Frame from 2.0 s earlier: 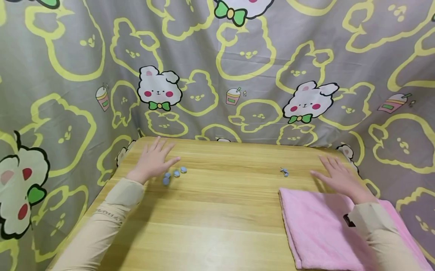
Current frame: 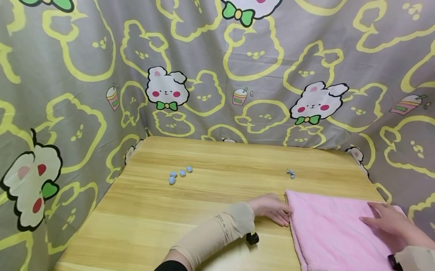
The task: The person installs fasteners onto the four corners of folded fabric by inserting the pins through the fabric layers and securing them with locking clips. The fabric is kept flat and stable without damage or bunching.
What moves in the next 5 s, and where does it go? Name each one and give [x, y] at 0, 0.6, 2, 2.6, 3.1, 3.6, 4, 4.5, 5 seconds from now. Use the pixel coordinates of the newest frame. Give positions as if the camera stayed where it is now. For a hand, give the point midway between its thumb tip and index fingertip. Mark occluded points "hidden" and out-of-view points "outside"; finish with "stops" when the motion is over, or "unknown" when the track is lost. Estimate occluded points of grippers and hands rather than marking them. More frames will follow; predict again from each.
pink folded fabric: [347, 232] [345, 233] [277, 218] [251, 209] [245, 204] [246, 204] [245, 200] [242, 191] [243, 192]
left hand: [293, 216] [291, 220] [223, 199] [202, 194] [197, 189] [216, 211] [216, 207] [214, 198] [232, 178]
right hand: [369, 211] [367, 211] [310, 207] [286, 198] [280, 196] [284, 210] [279, 203] [276, 194] [292, 175]

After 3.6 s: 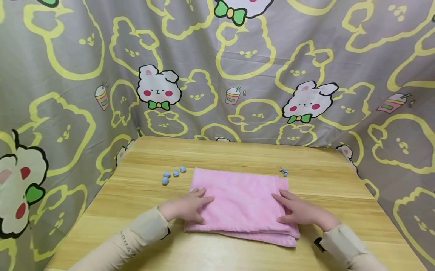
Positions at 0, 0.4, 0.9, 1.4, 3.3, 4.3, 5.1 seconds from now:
pink folded fabric: [240, 203] [239, 199] [236, 190] stops
small blue-headed pin: [285, 175] [285, 175] [285, 175] [285, 175] [288, 176] [280, 178] [262, 181]
left hand: [211, 211] [210, 207] [208, 198] [225, 178] [264, 210] [254, 170] [257, 171]
right hand: [277, 208] [273, 201] [269, 192] [285, 173] [290, 180] [281, 179] [264, 181]

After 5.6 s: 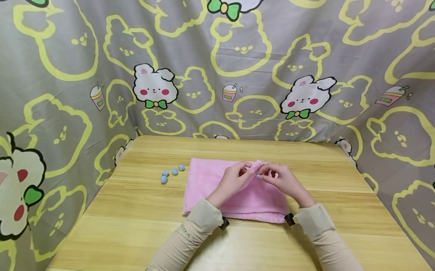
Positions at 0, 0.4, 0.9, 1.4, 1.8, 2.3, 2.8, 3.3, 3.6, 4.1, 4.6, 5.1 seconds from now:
round blue locking clip: [164, 179] [164, 179] [164, 179] [164, 179] [164, 179] [164, 179] [164, 179] [163, 181] hidden hidden hidden [233, 161]
left hand: [256, 170] [258, 172] [262, 176] [262, 179] [255, 175] [213, 151] [173, 157] [163, 180] [164, 183] [167, 173] [195, 160] [236, 159]

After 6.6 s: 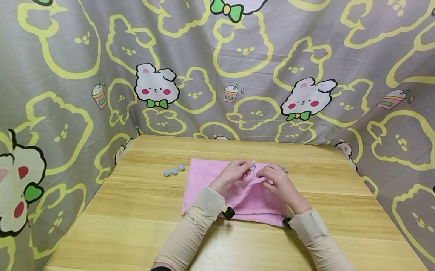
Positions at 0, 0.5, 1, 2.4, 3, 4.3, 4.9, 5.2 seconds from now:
round blue locking clip: [253, 167] [255, 170] [255, 171] [256, 170] [236, 170] hidden hidden hidden
small blue-headed pin: hidden hidden hidden hidden [287, 172] [287, 171] [292, 174] [295, 177]
left hand: [255, 167] [257, 169] [257, 171] [255, 172] [229, 172] [235, 166] [249, 179] [252, 181]
right hand: [259, 180] [259, 179] [260, 180] [263, 180] [291, 163] [293, 171] [292, 177] [296, 179]

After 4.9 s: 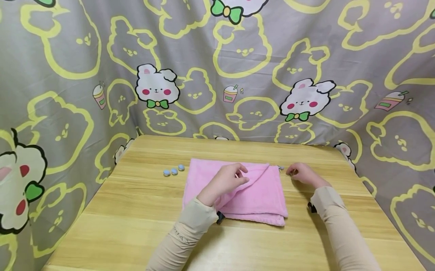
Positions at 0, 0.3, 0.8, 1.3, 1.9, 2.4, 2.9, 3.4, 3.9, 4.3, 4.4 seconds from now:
small blue-headed pin: [291, 174] [295, 177] [297, 173] [298, 167] [293, 166] [294, 163] [281, 170] [270, 174] [265, 174] stops
left hand: [249, 177] [252, 179] [259, 188] [268, 205] [277, 209] [269, 184] [257, 165] [259, 166] [264, 168] [265, 171] [266, 172]
right hand: [291, 176] [295, 178] [298, 176] [297, 168] [293, 166] [294, 164] [282, 171] [270, 176] [268, 166] [266, 172] [265, 173]

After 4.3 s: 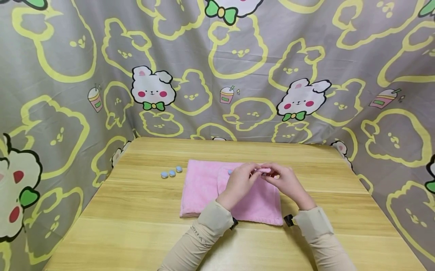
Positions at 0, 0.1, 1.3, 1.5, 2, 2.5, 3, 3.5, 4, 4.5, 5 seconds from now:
round blue locking clip: [164, 175] [164, 175] [164, 175] [164, 175] [164, 175] [164, 175] [164, 175] [164, 175] [165, 175] [169, 156] [201, 143]
left hand: [263, 172] [263, 173] [266, 175] [267, 176] [264, 174] [225, 153] [178, 157] [165, 172] [165, 174] [172, 155] [204, 142]

